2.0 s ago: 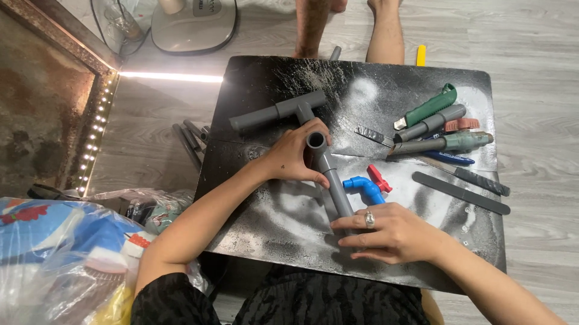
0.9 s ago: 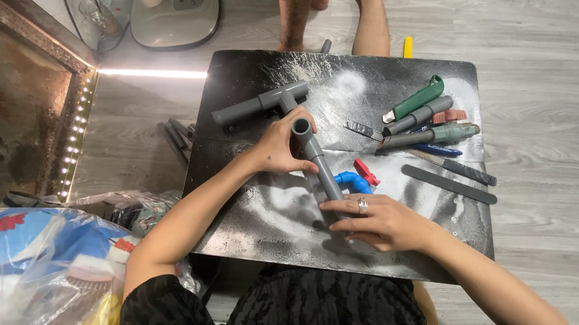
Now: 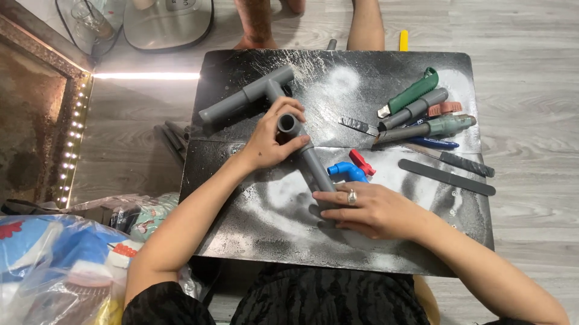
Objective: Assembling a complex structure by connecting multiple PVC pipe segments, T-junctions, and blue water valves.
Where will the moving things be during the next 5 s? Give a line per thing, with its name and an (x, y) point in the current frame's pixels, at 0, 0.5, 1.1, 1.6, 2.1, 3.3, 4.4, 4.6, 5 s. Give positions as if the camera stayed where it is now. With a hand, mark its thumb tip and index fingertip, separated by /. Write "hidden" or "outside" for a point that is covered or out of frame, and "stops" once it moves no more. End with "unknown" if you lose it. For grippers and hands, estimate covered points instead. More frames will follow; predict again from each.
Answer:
grey PVC pipe assembly with two T-junctions: (292, 135) (288, 133) (301, 138) (309, 147) (310, 150) (313, 149) (312, 149) (311, 153) (310, 155)
blue water valve with red handle: (351, 172) (367, 162) (375, 160) stops
left hand: (311, 139)/(302, 122) (299, 134)/(289, 117) (309, 142)/(305, 120) (297, 150)/(313, 113) (305, 155)/(319, 129) (322, 158)/(318, 130) (311, 155)/(314, 130) (313, 162)/(307, 139) (312, 165)/(309, 143)
right hand: (337, 221)/(324, 215) (348, 208)/(346, 199) (350, 196)/(353, 195) (345, 208)/(351, 206) (332, 232)/(330, 204) (334, 227)/(325, 199) (336, 224)/(326, 191) (339, 223)/(327, 195) (339, 221)/(328, 197)

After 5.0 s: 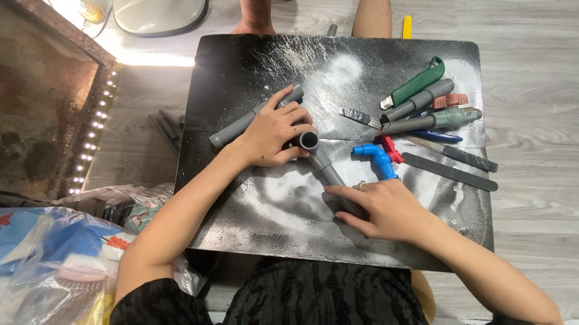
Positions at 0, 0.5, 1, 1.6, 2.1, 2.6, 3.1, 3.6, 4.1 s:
grey PVC pipe assembly with two T-junctions: (311, 147) (309, 146) (303, 149) (301, 162) (301, 163) (301, 162) (301, 161) (297, 142) (295, 138)
left hand: (313, 157)/(311, 134) (310, 154)/(304, 132) (296, 158)/(299, 135) (295, 173)/(306, 153) (295, 175)/(306, 153) (282, 164)/(295, 142) (271, 150)/(293, 141) (288, 122)/(295, 105) (307, 146)/(298, 126)
right hand: (339, 214)/(328, 189) (336, 214)/(324, 190) (342, 213)/(325, 177) (343, 212)/(330, 174) (342, 213)/(331, 176) (341, 215)/(331, 177) (337, 217)/(332, 177) (331, 220)/(330, 193) (333, 215)/(331, 192)

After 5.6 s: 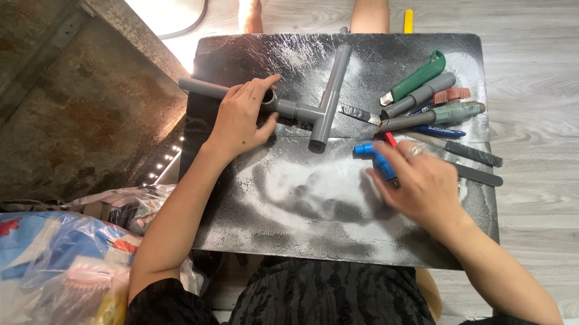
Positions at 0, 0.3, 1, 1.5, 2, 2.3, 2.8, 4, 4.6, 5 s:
grey PVC pipe assembly with two T-junctions: (279, 106) (284, 111) (284, 110) (284, 110) (284, 110) (284, 110) (287, 111) (291, 117) stops
blue water valve with red handle: (381, 158) (383, 160) (357, 202) (338, 194) (344, 195) (349, 177) (354, 187) stops
short grey PVC pipe with coupler: (419, 96) (419, 96) (419, 96) (419, 96) (419, 96) (419, 96) (419, 96) (429, 109) (374, 143) (343, 163)
left hand: (272, 115)/(280, 76) (283, 119)/(289, 89) (287, 122)/(295, 89) (291, 119)/(297, 87) (288, 115)/(293, 85) (286, 115)/(293, 86) (288, 119)/(280, 105) (293, 122)/(291, 102) (301, 124)/(310, 91) (323, 153)/(333, 135)
right hand: (373, 170)/(375, 143) (378, 173)/(388, 142) (358, 206)/(347, 198) (338, 215)/(328, 221) (348, 224)/(345, 226) (344, 198)/(338, 202) (408, 134)/(399, 122) (425, 112)/(421, 107) (393, 153)/(408, 148) (371, 195)/(374, 179)

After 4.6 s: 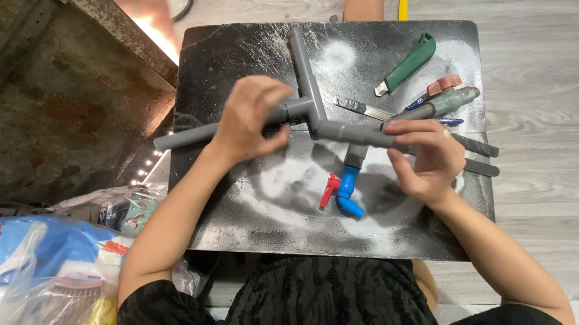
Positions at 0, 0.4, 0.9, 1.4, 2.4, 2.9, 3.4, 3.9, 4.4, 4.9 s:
short grey PVC pipe with coupler: (362, 135) (331, 157) (216, 87) (225, 95) (222, 98) (230, 85) (236, 97) stops
left hand: (289, 121)/(295, 87) (311, 149)/(321, 130) (245, 101)/(236, 82) (253, 114)/(246, 97) (258, 110)/(250, 109) (264, 98)/(254, 102) (273, 109)/(258, 110) (267, 113)/(258, 113) (232, 104)/(256, 84) (229, 110)/(254, 114)
right hand: (381, 145)/(396, 139) (362, 189)/(363, 172) (364, 162)/(376, 135) (356, 163)/(360, 143) (352, 166)/(350, 157) (350, 166)/(348, 159) (349, 168)/(346, 163) (339, 183)/(337, 185) (341, 180)/(335, 188) (339, 181)/(334, 189)

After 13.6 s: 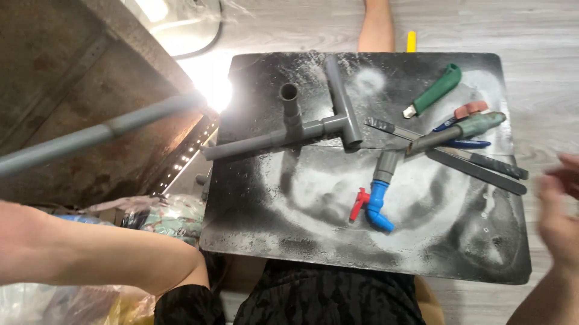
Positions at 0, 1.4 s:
long grey PVC pipe with scorched joint: (101, 133) (334, 148)
left hand: outside (259, 148)/(276, 136)
right hand: (546, 176)/(559, 156) (419, 147)/(429, 129)

